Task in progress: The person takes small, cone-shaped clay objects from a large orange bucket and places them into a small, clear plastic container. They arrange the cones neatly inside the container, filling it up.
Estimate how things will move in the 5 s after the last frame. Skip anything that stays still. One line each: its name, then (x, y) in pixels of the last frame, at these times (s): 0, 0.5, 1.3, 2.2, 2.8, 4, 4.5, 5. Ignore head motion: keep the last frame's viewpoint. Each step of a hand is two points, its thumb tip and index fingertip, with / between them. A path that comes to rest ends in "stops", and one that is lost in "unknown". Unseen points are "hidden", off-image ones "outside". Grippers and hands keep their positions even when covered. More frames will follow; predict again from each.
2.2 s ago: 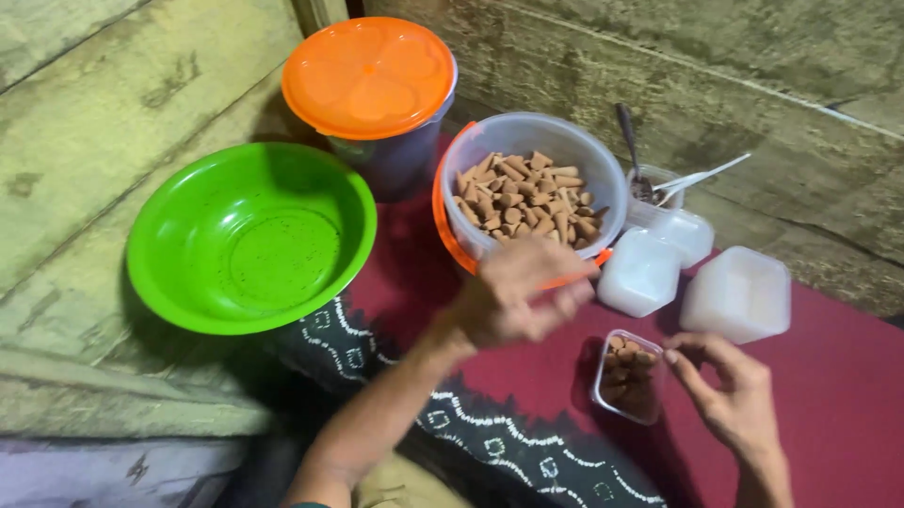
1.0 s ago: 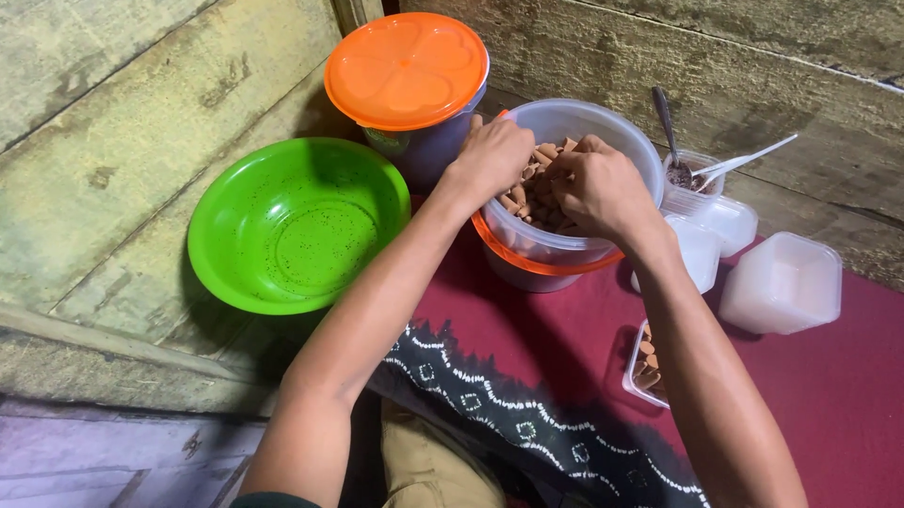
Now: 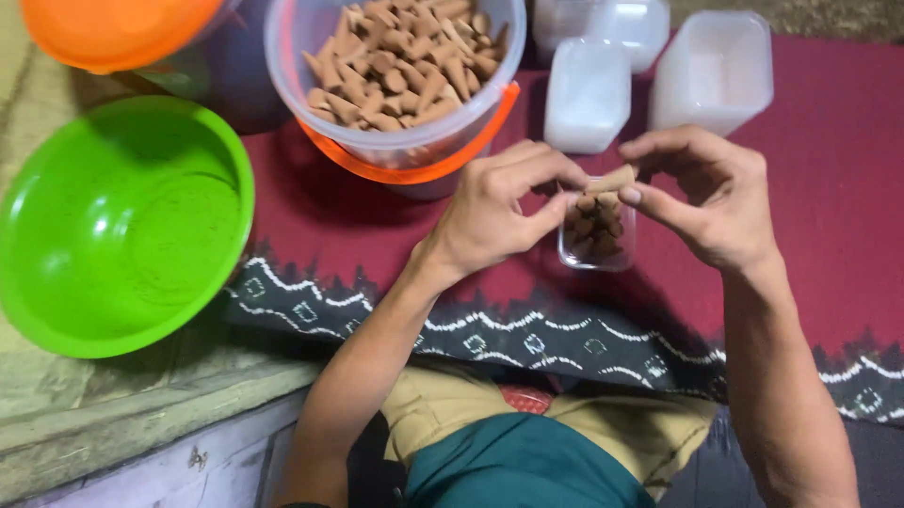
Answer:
tan clay cone: (610, 181) (614, 214) (592, 233) (579, 239) stops
left hand: (574, 193)/(583, 183) (596, 234)/(616, 198) (596, 237)/(596, 234) (575, 240)/(588, 233) (578, 242)/(586, 227) (582, 242)/(585, 227) (580, 239)/(567, 232) (581, 233)/(571, 235)
right hand: (622, 192)/(629, 149) (624, 225)/(625, 205) (604, 236)/(611, 231) (615, 221)/(619, 223) (598, 249)/(603, 234) (587, 252)/(602, 233) stops

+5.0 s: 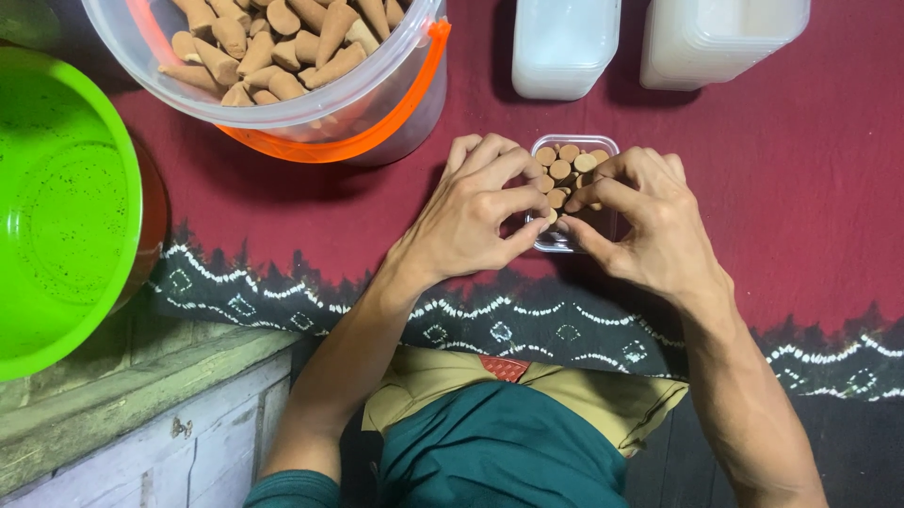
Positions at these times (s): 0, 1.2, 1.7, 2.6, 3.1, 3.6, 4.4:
left hand: (549, 212)/(537, 214) (490, 207)/(491, 185) outside outside outside outside outside
right hand: (561, 225)/(578, 204) (583, 195)/(586, 194) outside outside outside outside outside

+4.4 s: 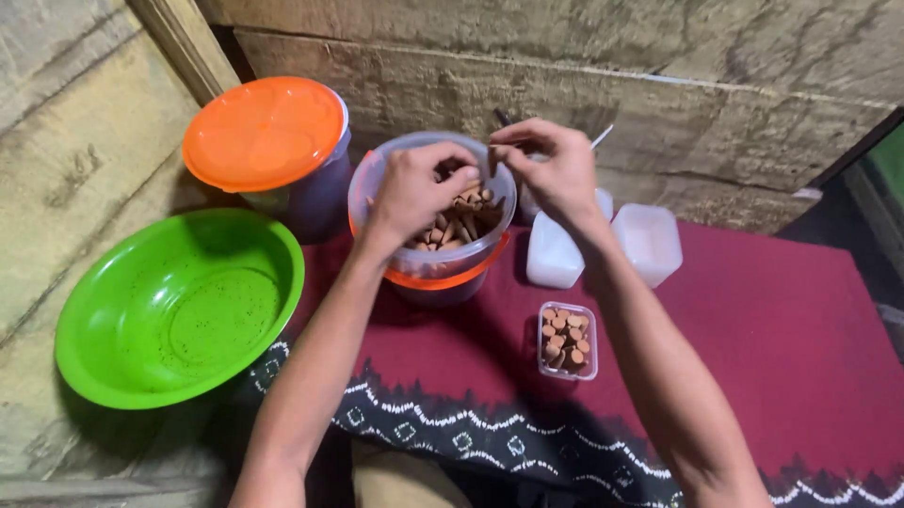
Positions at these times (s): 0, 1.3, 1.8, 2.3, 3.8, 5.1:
pale tan clay cone: (492, 159) (587, 341) (587, 339) (592, 340) (594, 347) (584, 348)
left hand: (473, 170)/(479, 160) (581, 339)/(585, 329) (580, 339)/(590, 323) (580, 339)/(589, 330) (583, 348)/(584, 336) (585, 347)/(579, 346)
right hand: (503, 152)/(493, 134) (588, 352)/(593, 342) (593, 348)/(598, 341) (598, 348)/(600, 327) (601, 352)/(599, 335) (594, 349)/(602, 317)

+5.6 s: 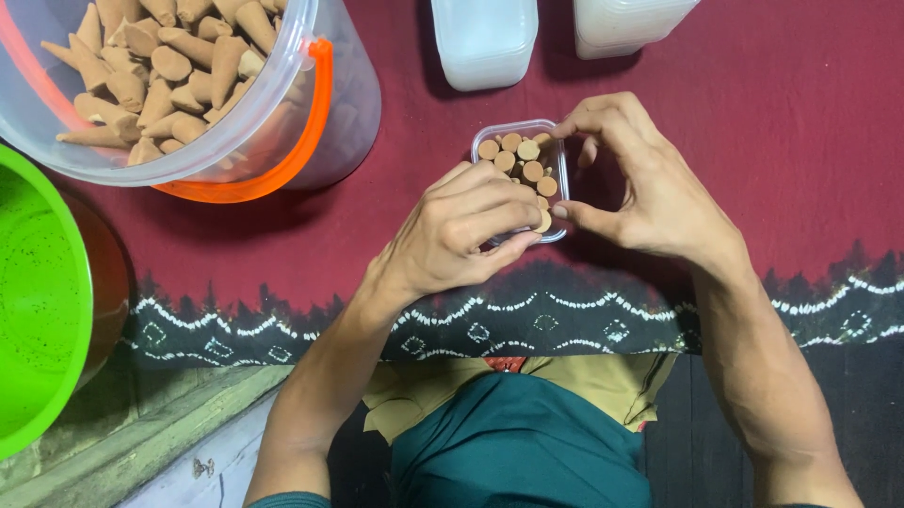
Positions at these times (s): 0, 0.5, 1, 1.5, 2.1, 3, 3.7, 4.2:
left hand: (541, 225)/(540, 222) (546, 223)/(542, 220) (551, 227)/(550, 222) (524, 205)/(528, 201) (514, 253)/(526, 239) (506, 240)/(505, 233) (481, 216)/(492, 205) (483, 213)/(490, 208)
right hand: (555, 211)/(557, 133) (558, 205)/(553, 133) (557, 200)/(553, 135) (554, 202)/(551, 139) (552, 196)/(552, 137) (553, 194)/(550, 140) (556, 191)/(551, 143) (535, 208)/(538, 176)

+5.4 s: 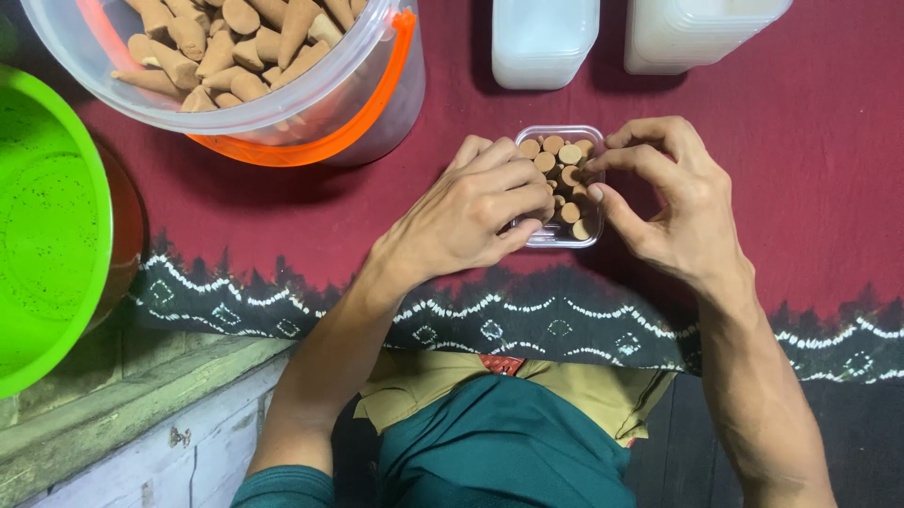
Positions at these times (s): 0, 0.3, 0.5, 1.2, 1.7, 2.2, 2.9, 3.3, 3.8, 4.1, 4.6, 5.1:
left hand: (537, 211)/(535, 210) (537, 212)/(537, 209) (535, 212)/(536, 209) (538, 212)/(527, 200) (541, 211)/(531, 197) (541, 213)/(530, 194) (535, 189)/(540, 165) (174, 57)/outside outside outside outside outside
right hand: (594, 182)/(597, 162) (594, 183)/(598, 163) (592, 183)/(593, 163) (595, 180)/(597, 163) (595, 179)/(598, 160) (597, 178)/(599, 159) (587, 198)/(581, 181) (563, 162)/(558, 128) outside (245, 13)/outside outside outside

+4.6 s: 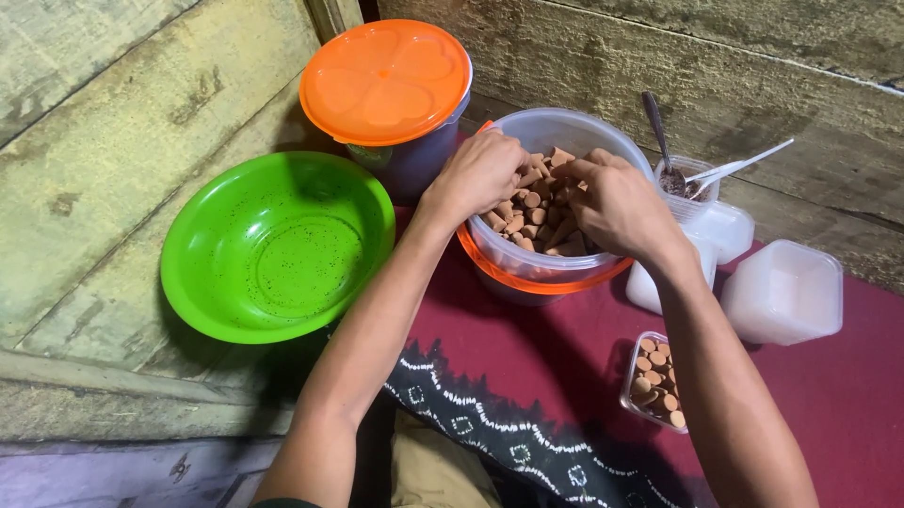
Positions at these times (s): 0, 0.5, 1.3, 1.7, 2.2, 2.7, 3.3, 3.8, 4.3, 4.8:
reddish-brown clay cone: hidden hidden hidden hidden (536, 133) (637, 193) (821, 316) (822, 321) (829, 320) (853, 319)
left hand: (511, 179)/(515, 178) (524, 179)/(534, 173) (533, 162)/(534, 153) (524, 159)/(528, 160) (536, 142)/(546, 125) (622, 213)/(620, 187) (816, 327)/(833, 298) (826, 340)/(820, 308) (822, 329)/(823, 302) (853, 336)/(849, 293)
right hand: (570, 191)/(558, 181) (583, 192)/(555, 187) (561, 176)/(556, 165) (555, 173)/(559, 165) (561, 130)/(560, 127) (663, 190)/(664, 175) (846, 345)/(856, 331) (839, 352)/(850, 335) (838, 345)/(845, 331) (862, 350)/(877, 333)

